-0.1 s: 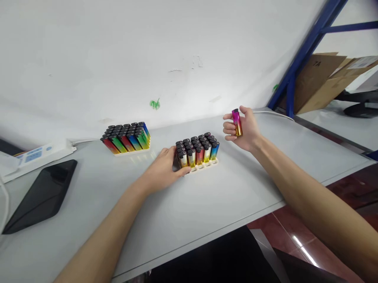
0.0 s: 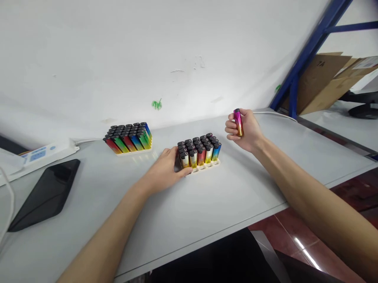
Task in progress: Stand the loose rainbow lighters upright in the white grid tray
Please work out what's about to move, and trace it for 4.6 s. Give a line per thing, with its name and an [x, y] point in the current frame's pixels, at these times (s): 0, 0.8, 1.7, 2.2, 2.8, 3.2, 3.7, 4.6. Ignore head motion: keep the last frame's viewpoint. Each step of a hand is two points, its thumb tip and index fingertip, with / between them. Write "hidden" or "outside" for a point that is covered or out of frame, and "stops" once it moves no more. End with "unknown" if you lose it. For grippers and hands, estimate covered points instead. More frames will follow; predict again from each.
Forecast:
magenta and gold lighter: [239, 123] [234, 125] [230, 128] [226, 128] [200, 161] [189, 166] [187, 164] [187, 164]
red and gold lighter: hidden hidden [249, 136] [249, 136] [249, 136] [249, 136] [249, 136] [226, 126]
left hand: [191, 167]/[185, 154] [191, 167]/[185, 154] [191, 167]/[185, 153] [191, 169]/[185, 152] [191, 177]/[185, 153] [190, 177]/[186, 157] [193, 172]/[186, 154] [192, 174]/[186, 152]
right hand: [235, 107]/[233, 118] [234, 102]/[229, 123] [226, 116]/[232, 131] [223, 114]/[220, 127] [191, 166]/[202, 156] [181, 172]/[190, 161] [209, 135]/[206, 135] [227, 124]/[225, 123]

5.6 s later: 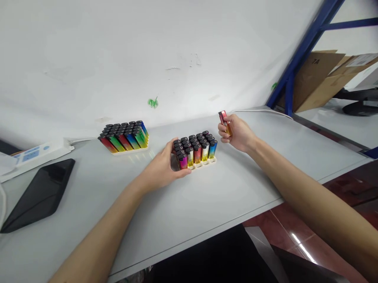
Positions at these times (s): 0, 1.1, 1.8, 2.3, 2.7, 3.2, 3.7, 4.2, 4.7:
red and gold lighter: [226, 123] [223, 128] [224, 130] [227, 129] [225, 129] [225, 126] [224, 137] [196, 158] [191, 161]
right hand: [221, 117]/[226, 122] [219, 110]/[218, 127] [227, 106]/[223, 129] [223, 118]/[227, 130] [223, 114]/[225, 131] [228, 105]/[221, 125] [222, 117]/[225, 124] [190, 164]/[195, 156] [187, 166]/[195, 160]

